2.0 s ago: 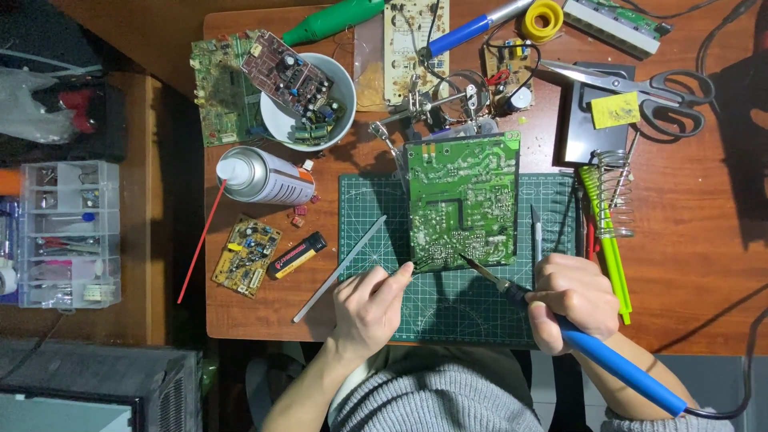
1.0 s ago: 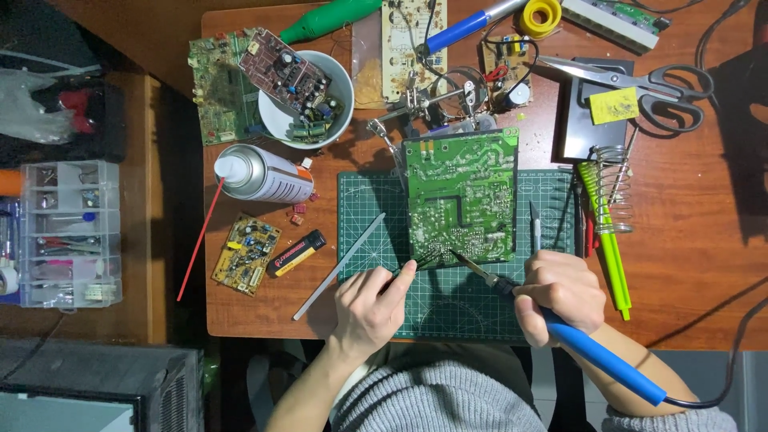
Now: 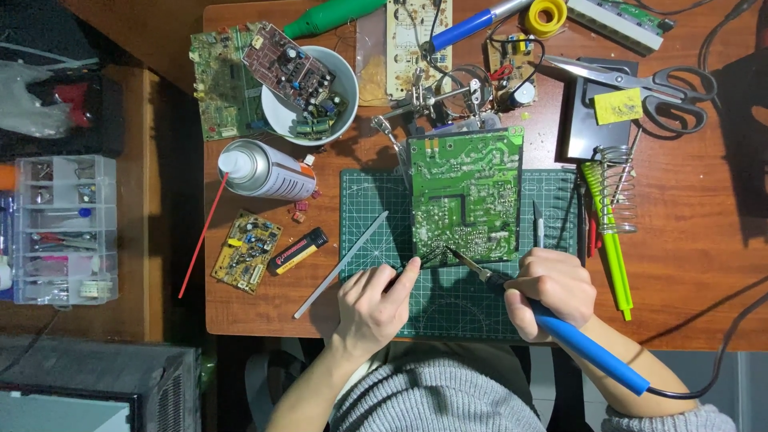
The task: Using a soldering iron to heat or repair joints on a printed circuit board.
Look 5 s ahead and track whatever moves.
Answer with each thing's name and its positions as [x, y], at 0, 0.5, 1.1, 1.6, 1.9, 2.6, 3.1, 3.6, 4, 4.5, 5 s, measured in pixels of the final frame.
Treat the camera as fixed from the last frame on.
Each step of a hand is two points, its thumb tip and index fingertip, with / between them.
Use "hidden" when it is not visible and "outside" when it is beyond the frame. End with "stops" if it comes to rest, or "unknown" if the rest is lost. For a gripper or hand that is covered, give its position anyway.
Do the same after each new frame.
blue-handled soldering iron: [547, 320] [547, 320] [551, 324] [548, 318] [552, 317] [561, 284] [568, 281] [577, 258] [576, 255] [567, 265] [568, 269]
left hand: [397, 276]/[422, 263] [397, 276]/[420, 264] [401, 275]/[418, 264] [403, 275]/[420, 264] [404, 277]/[423, 264] [407, 276]/[423, 264] [407, 275]/[420, 263] [408, 274]/[415, 261] [413, 273]/[419, 264] [413, 274]/[427, 261] [405, 274]/[426, 262]
right hand: [510, 291]/[507, 300] [510, 291]/[507, 300] [514, 295]/[513, 304] [511, 290]/[507, 300] [514, 284]/[514, 298] [520, 258]/[521, 272] [529, 256]/[525, 268] [546, 242]/[538, 247] [547, 232]/[540, 243] [530, 249]/[526, 244] [528, 250]/[523, 250]

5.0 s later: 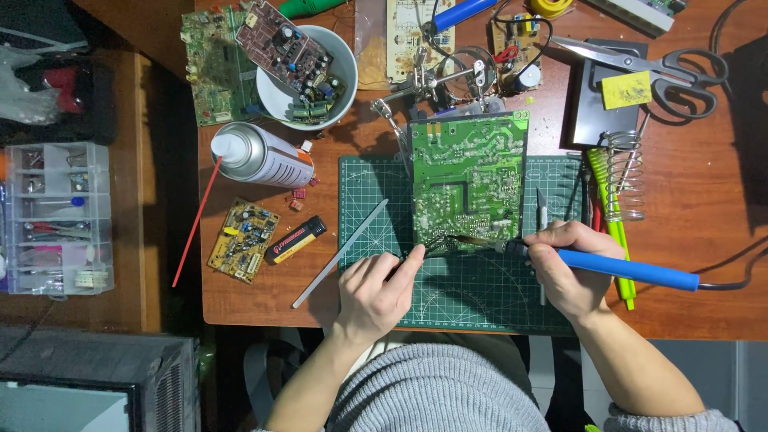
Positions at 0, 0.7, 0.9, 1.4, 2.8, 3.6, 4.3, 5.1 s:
blue-handled soldering iron: [572, 258] [578, 267] [576, 268] [573, 274] [616, 308] [612, 309] [579, 304] [559, 297]
black tweezers: [416, 254] [415, 256] [415, 255] [414, 255] [440, 285] [452, 278] [412, 256] [414, 255]
left hand: [406, 264]/[427, 251] [403, 265]/[427, 253] [406, 264]/[426, 251] [408, 264]/[425, 253] [444, 291]/[445, 284] [456, 280]/[458, 280] [413, 263]/[417, 256] [413, 262]/[418, 255]
right hand: [531, 239]/[527, 238] [544, 240]/[534, 250] [542, 239]/[531, 250] [535, 247]/[530, 261] [603, 287]/[581, 277] [593, 283]/[572, 279] [541, 270]/[533, 280] [520, 265]/[521, 280]

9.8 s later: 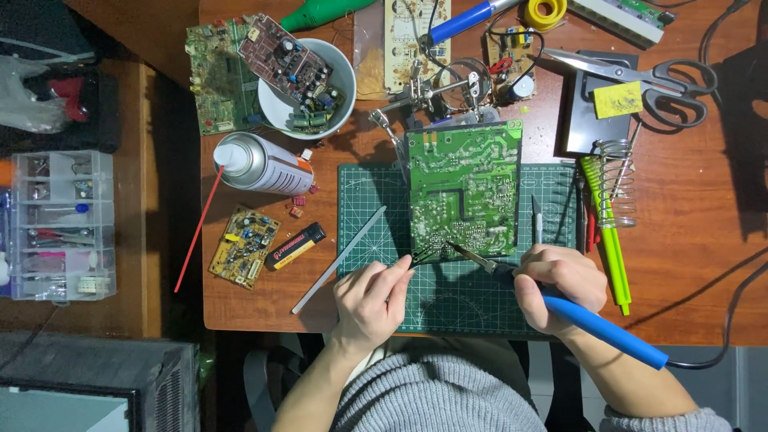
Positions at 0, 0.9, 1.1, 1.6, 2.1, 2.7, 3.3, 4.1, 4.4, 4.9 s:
blue-handled soldering iron: [557, 305] [556, 305] [554, 304] [557, 305] [559, 306] [615, 316] [623, 329] [610, 323] stops
black tweezers: [407, 263] [407, 264] [406, 264] [407, 264] [406, 264] [477, 289] [454, 296] [436, 298] stops
left hand: [410, 270]/[409, 260] [410, 271]/[409, 261] [410, 271]/[409, 260] [410, 271]/[409, 261] [408, 272]/[409, 261] [481, 293]/[476, 300] [458, 298]/[457, 297] [441, 302]/[440, 296] stops
right hand: [518, 271]/[518, 288] [517, 271]/[517, 286] [516, 271]/[517, 286] [519, 269]/[518, 287] [521, 273]/[519, 286] [615, 303]/[593, 287] [617, 313]/[592, 300] [597, 300]/[582, 297] [596, 298]/[582, 296] [592, 294]/[579, 295]

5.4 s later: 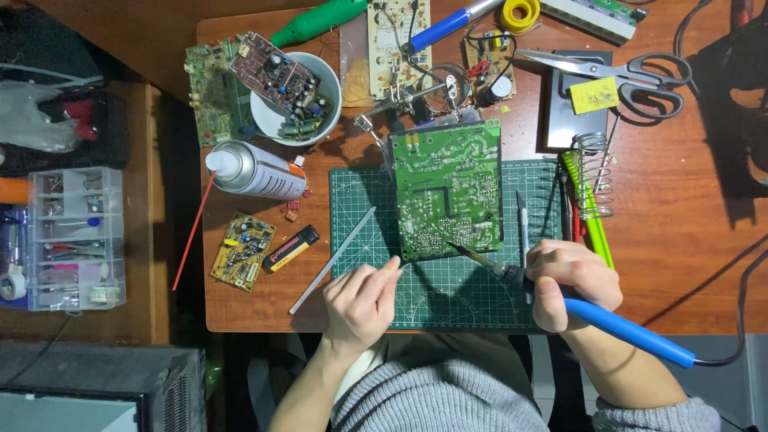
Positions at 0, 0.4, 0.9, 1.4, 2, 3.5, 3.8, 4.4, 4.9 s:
blue-handled soldering iron: [571, 305] [574, 304] [571, 304] [569, 302] [555, 300] [536, 291] stops
black tweezers: [394, 266] [429, 299] [428, 294] [423, 292] [397, 257] stops
left hand: [396, 270]/[402, 264] [432, 304]/[433, 298] [432, 299]/[433, 292] [426, 298]/[427, 292] [400, 260]/[403, 255] [395, 258]/[396, 250] stops
right hand: [541, 278]/[530, 284] [548, 275]/[541, 281] [542, 275]/[539, 283] [543, 274]/[539, 280] [524, 269]/[517, 279] [501, 263]/[500, 276] stops

